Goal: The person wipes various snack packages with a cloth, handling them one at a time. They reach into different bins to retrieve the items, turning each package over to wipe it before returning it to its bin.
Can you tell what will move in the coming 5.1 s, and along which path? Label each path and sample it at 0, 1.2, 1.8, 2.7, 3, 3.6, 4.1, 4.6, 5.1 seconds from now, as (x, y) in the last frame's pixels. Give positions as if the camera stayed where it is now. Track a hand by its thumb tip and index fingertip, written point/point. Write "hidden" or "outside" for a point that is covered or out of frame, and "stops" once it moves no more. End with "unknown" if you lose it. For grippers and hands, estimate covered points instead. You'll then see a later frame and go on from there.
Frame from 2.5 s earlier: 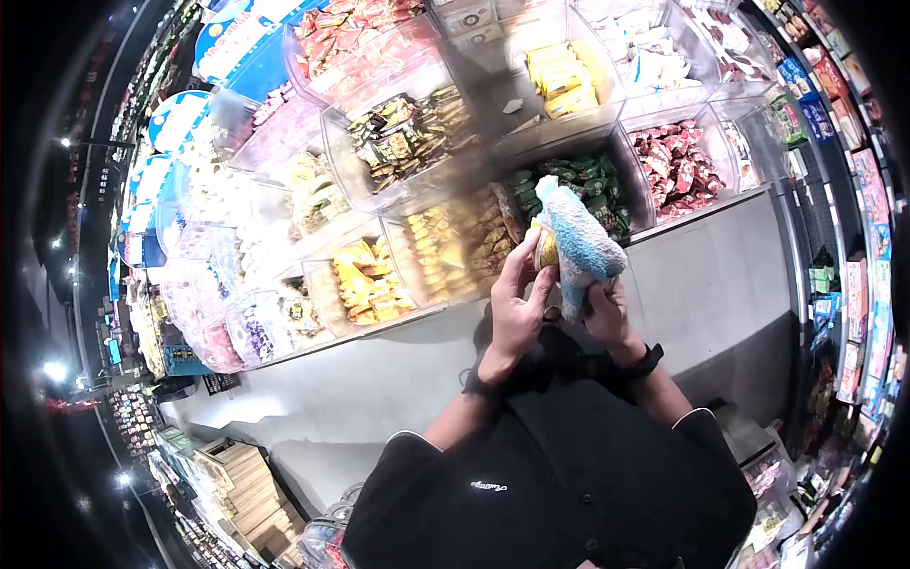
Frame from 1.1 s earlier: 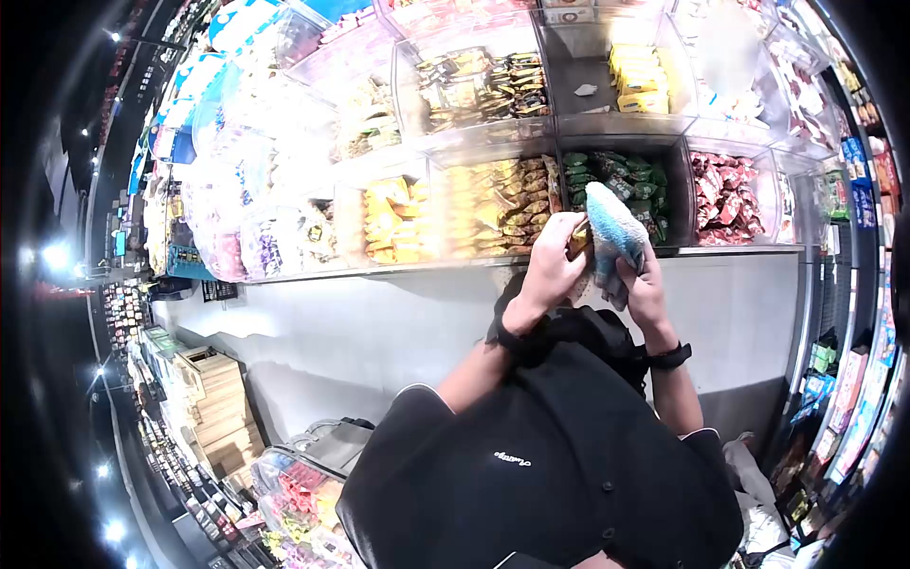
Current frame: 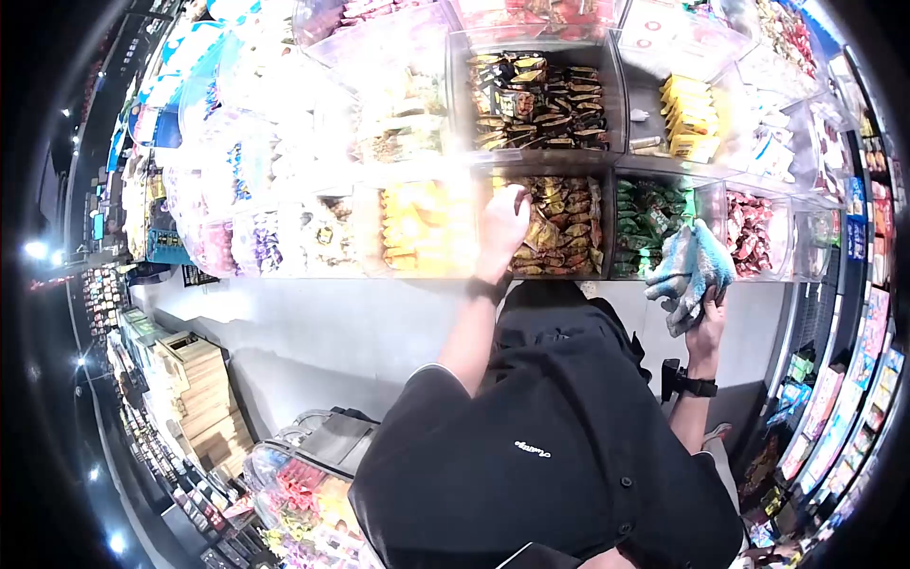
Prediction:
blue and white striped cloth: (692, 270) (688, 278) (631, 239) (700, 288) (728, 314) (772, 307) (795, 315) (806, 304) (833, 320)
black and gold snack packet: (515, 104) (529, 113) (600, 266) (533, 102) (516, 102) hidden hidden hidden hidden
green snack packet: hidden hidden hidden hidden hidden hidden (730, 253) (796, 307) (816, 332)
left hand: (528, 199)/(524, 191) (538, 122)/(525, 111) (617, 256)/(633, 240) (549, 123)/(524, 89) (528, 117)/(509, 88) (648, 258)/(650, 235) (733, 269)/(726, 251) (800, 321)/(801, 310) (816, 338)/(817, 320)
right hand: (717, 286)/(706, 271) (701, 302)/(695, 295) (639, 277)/(653, 246) (717, 311)/(710, 291) (731, 329)/(725, 310) (775, 326)/(768, 308) (802, 331)/(797, 315) (807, 321)/(810, 298) (823, 351)/(825, 327)

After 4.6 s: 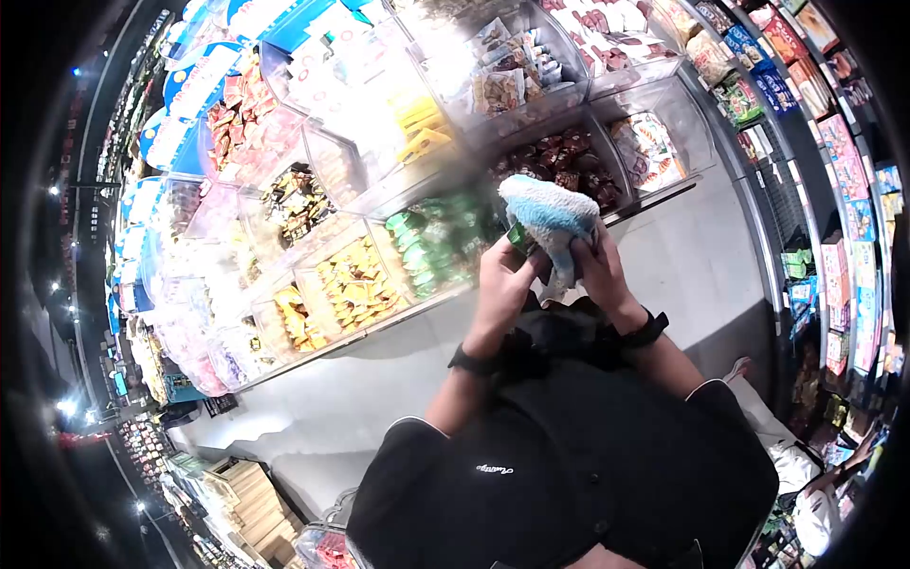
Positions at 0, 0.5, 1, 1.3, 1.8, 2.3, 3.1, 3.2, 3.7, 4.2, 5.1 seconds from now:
blue and white striped cloth: (555, 220) (610, 210) (595, 225) (586, 212) (645, 228) (651, 214) (651, 217) (650, 215) (611, 174) (549, 144) (537, 136)
green snack packet: (520, 239) (554, 252) (570, 255) (576, 259) (447, 227) hidden hidden hidden hidden hidden hidden
flat yellow snack packet: (425, 144) (425, 144) (425, 144) (425, 144) (425, 144) (425, 144) (425, 144) (433, 142) (445, 125) (513, 154) (534, 202)
left hand: (545, 250)/(547, 234) (553, 261)/(553, 234) (569, 267)/(541, 221) (591, 278)/(572, 226) (461, 229)/(433, 211) (443, 228)/(427, 207) (424, 139)/(413, 132) (425, 139)/(416, 134) (426, 124)/(421, 113) (517, 152)/(511, 133) (545, 212)/(538, 172)
right hand: (571, 241)/(563, 209) (616, 265)/(604, 229) (612, 256)/(604, 224) (602, 240)/(601, 211) (670, 250)/(658, 233) (678, 227)/(659, 216) (672, 230)/(654, 223) (670, 232)/(653, 224) (648, 194)/(629, 174) (559, 185)/(562, 140) (565, 175)/(559, 132)

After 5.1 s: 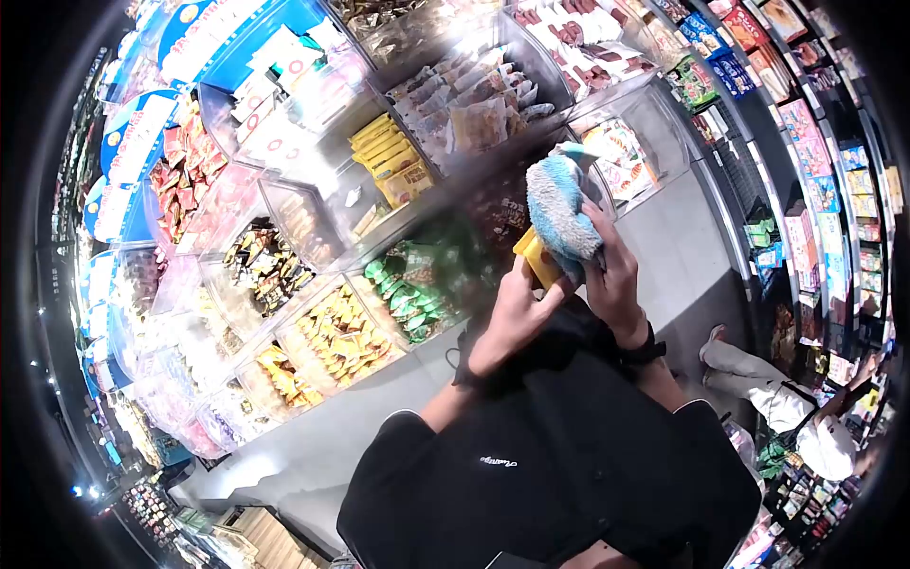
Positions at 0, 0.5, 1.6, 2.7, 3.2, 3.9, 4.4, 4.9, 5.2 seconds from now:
blue and white striped cloth: (560, 209) (537, 223) (642, 256) (675, 266) (692, 220) (761, 198) (749, 204) (739, 196) (721, 185)
flat yellow snack packet: (539, 256) (503, 254) (403, 176) (373, 198) (373, 198) hidden hidden hidden hidden
white and clear snack bag: (479, 125) (479, 125) (479, 125) (493, 121) (664, 179) (746, 213) (748, 214) (737, 214) (727, 226)
left hand: (564, 281)/(552, 236) (520, 281)/(508, 234) (394, 168)/(385, 154) (486, 125)/(462, 114) (663, 198)/(639, 172) (755, 242)/(738, 218) (751, 250)/(758, 245) (743, 247)/(750, 237) (733, 241)/(732, 228)
right hand: (589, 248)/(588, 209) (565, 249)/(554, 216) (624, 296)/(641, 278) (662, 296)/(664, 280) (677, 249)/(680, 225) (761, 213)/(754, 192) (758, 224)/(738, 207) (747, 220)/(730, 200) (732, 206)/(723, 186)

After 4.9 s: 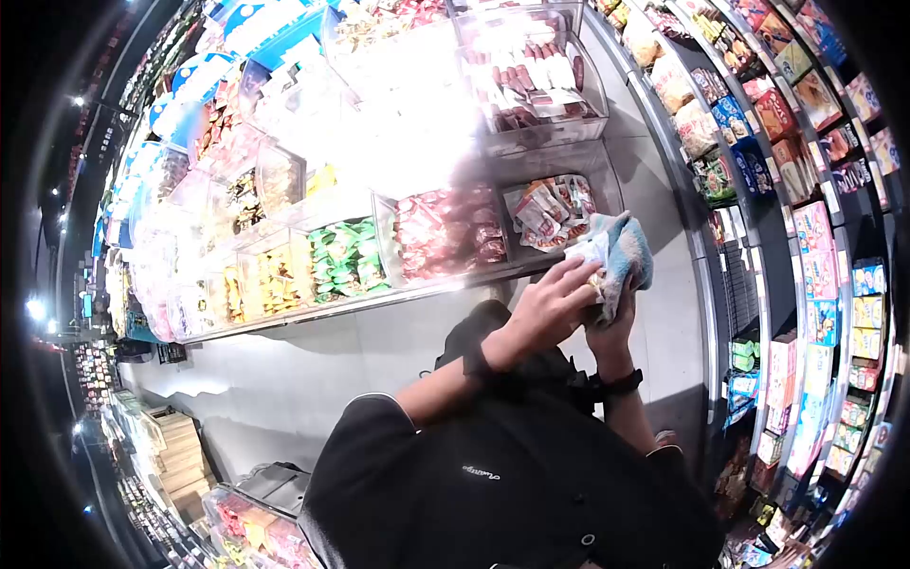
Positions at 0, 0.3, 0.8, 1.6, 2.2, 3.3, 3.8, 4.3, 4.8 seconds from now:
blue and white striped cloth: (621, 256) (602, 240) (615, 255) (597, 241) (591, 234) (660, 250) (716, 282) (726, 283) (713, 247)
white and clear snack bag: (587, 266) (556, 272) (424, 221) (299, 166) (359, 122) hidden hidden hidden hidden
left hand: (584, 308)/(590, 295) (558, 292)/(556, 274) (426, 222)/(421, 212) (312, 190)/(315, 184) (364, 136)/(361, 132) (560, 200)/(562, 201) (584, 207)/(578, 203) (583, 205)/(576, 199) (554, 199)/(552, 205)
right hand: (619, 284)/(613, 261) (608, 266)/(610, 243) (652, 272)/(637, 252) (633, 256)/(620, 240) (625, 256)/(610, 236) (690, 271)/(679, 255) (738, 308)/(729, 293) (746, 309)/(738, 293) (736, 267)/(726, 253)

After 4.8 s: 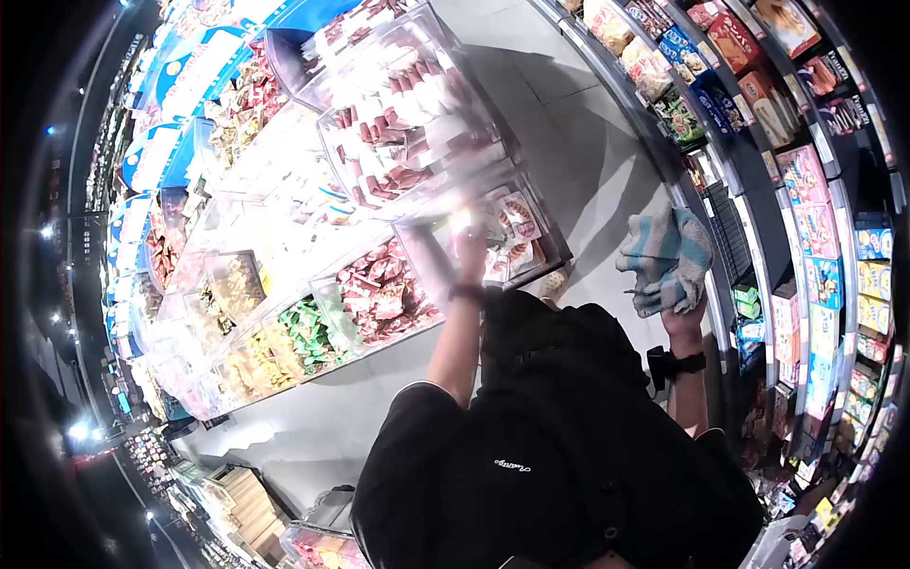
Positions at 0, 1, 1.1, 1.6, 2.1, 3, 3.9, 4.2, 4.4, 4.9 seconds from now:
blue and white striped cloth: (665, 259) (603, 246) (597, 274) (533, 267) (518, 270) (550, 242) (621, 222) (631, 226) (631, 226) (638, 230)
white packet with green label: (469, 220) (565, 261) (544, 261) (495, 278) (479, 275) (523, 243) (487, 218) hidden hidden hidden
white and maroon snack packet: hidden hidden hidden (451, 135) (451, 135) (451, 135) (451, 135) (451, 135) (451, 135) (431, 141)
left hand: (482, 227)/(483, 231) (567, 297)/(551, 264) (552, 293)/(535, 260) (515, 311)/(528, 264) (478, 265)/(514, 246) (515, 229)/(509, 204) (494, 225)/(479, 220) (462, 180)/(459, 165) (419, 146)/(417, 130) (426, 171)/(426, 168)
right hand: (695, 280)/(682, 264) (614, 298)/(593, 265) (600, 320)/(579, 286) (541, 322)/(531, 280) (542, 304)/(525, 267) (557, 266)/(551, 239) (649, 218)/(629, 210) (665, 227)/(644, 213) (666, 233)/(648, 219) (679, 246)/(655, 228)

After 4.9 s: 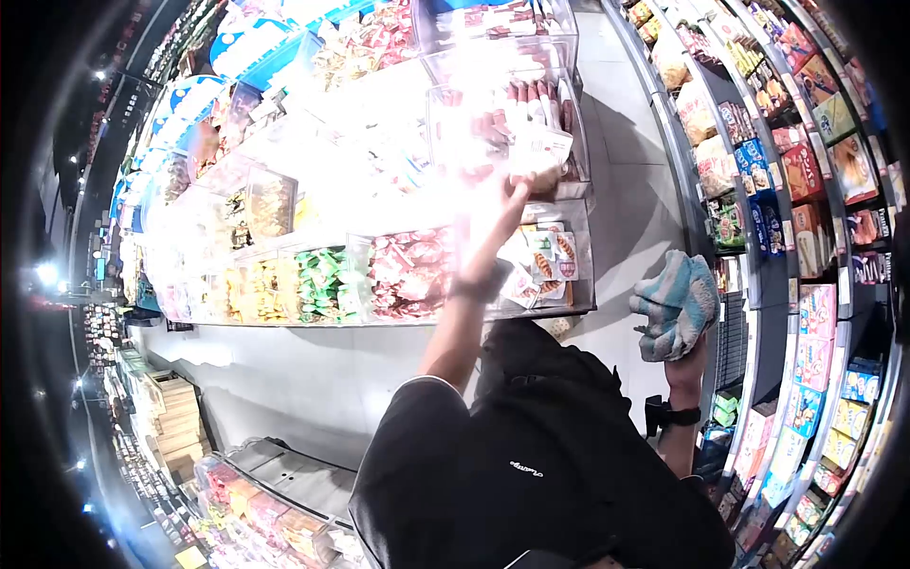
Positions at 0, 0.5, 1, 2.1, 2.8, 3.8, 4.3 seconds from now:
blue and white striped cloth: (674, 304) (596, 271) (606, 291) (652, 305) (611, 296) (661, 293) (602, 277)
white and maroon snack packet: (540, 156) (567, 244) (574, 260) (602, 284) (565, 246) (537, 153) (537, 153)
left hand: (530, 180)/(528, 178) (587, 296)/(588, 271) (592, 299)/(592, 278) (591, 305)/(578, 260) (573, 274)/(559, 234) (501, 197)/(502, 171) (407, 305)/(399, 294)
right hand: (703, 329)/(688, 307) (601, 313)/(614, 278) (605, 328)/(613, 298) (640, 340)/(637, 307) (623, 321)/(617, 294) (684, 312)/(675, 290) (637, 286)/(623, 267)

